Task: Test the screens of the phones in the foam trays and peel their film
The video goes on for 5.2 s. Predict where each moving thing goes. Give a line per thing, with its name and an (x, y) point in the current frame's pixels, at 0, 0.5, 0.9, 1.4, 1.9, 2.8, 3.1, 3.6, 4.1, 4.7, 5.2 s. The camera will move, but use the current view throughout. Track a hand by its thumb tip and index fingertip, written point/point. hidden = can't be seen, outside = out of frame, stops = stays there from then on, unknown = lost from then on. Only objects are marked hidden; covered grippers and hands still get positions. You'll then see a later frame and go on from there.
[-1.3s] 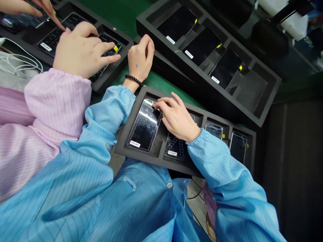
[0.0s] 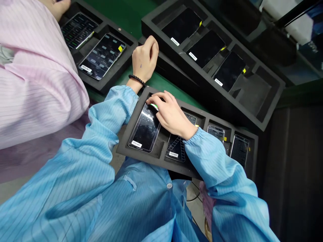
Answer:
right hand: (162, 111)/(148, 106) (154, 126)/(140, 121) (142, 156)/(129, 154) (142, 149)/(127, 148) (141, 148)/(129, 146) (138, 152)/(129, 151) (137, 152)/(128, 151) (136, 154)/(131, 152) (155, 157)/(148, 159) (161, 155)/(151, 155) (178, 123)/(166, 115)

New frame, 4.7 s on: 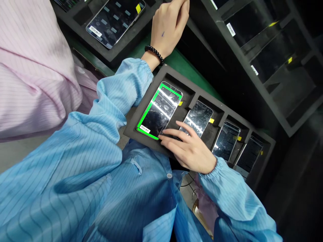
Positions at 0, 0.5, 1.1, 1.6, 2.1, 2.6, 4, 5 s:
right hand: (171, 145)/(160, 143) (196, 114)/(184, 102) (193, 115)/(178, 106) (191, 116)/(176, 104) (149, 138)/(137, 132) (151, 137)/(135, 132) (147, 137)/(135, 133) (181, 100)/(182, 108)

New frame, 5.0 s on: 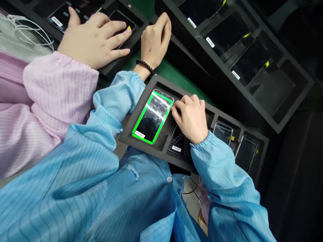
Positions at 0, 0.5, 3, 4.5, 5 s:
left hand: (169, 22)/(169, 35) (167, 22)/(172, 33) (156, 17)/(159, 29) (154, 13)/(153, 26) (156, 11)/(154, 25)
right hand: (173, 105)/(175, 112) (148, 147)/(138, 144) (211, 127)/(205, 117) (207, 135)/(195, 129) (198, 123)/(187, 111)

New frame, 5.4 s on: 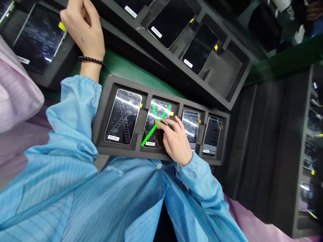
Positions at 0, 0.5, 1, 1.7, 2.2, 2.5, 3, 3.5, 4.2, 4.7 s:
left hand: (84, 1)/(88, 17) outside/(84, 13) outside/(90, 18) (88, 1)/(88, 15) (88, 2)/(87, 14) (89, 2)/(88, 15) (88, 1)/(86, 12) (90, 4)/(87, 11) (90, 4)/(88, 12) outside/(88, 11)
right hand: (167, 135)/(154, 122) (174, 159)/(159, 153) (160, 120)/(143, 113) (145, 114)/(133, 106) (148, 111)/(136, 101) (148, 112)/(135, 102) (128, 139)/(111, 133) (123, 137)/(103, 133) (131, 110)/(115, 100) (136, 127)/(115, 117)

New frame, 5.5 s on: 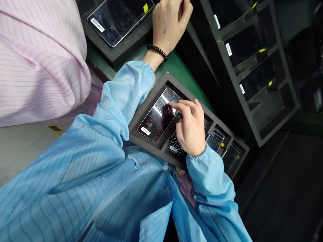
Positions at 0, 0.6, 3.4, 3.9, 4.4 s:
left hand: (186, 1)/(176, 15) (185, 0)/(183, 11) unknown
right hand: (182, 124)/(170, 107) (178, 109)/(166, 96) (166, 157)/(154, 152) (150, 150)/(137, 143) (188, 128)/(181, 114)

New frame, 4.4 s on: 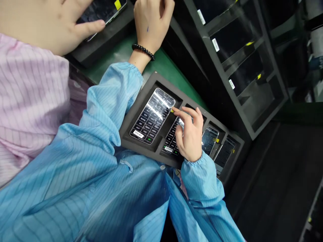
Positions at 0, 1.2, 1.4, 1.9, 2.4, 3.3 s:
right hand: (181, 128)/(172, 114) (207, 155)/(205, 143) (195, 164)/(191, 155) (175, 164)/(167, 157) (170, 163)/(165, 155) (170, 164)/(167, 156)

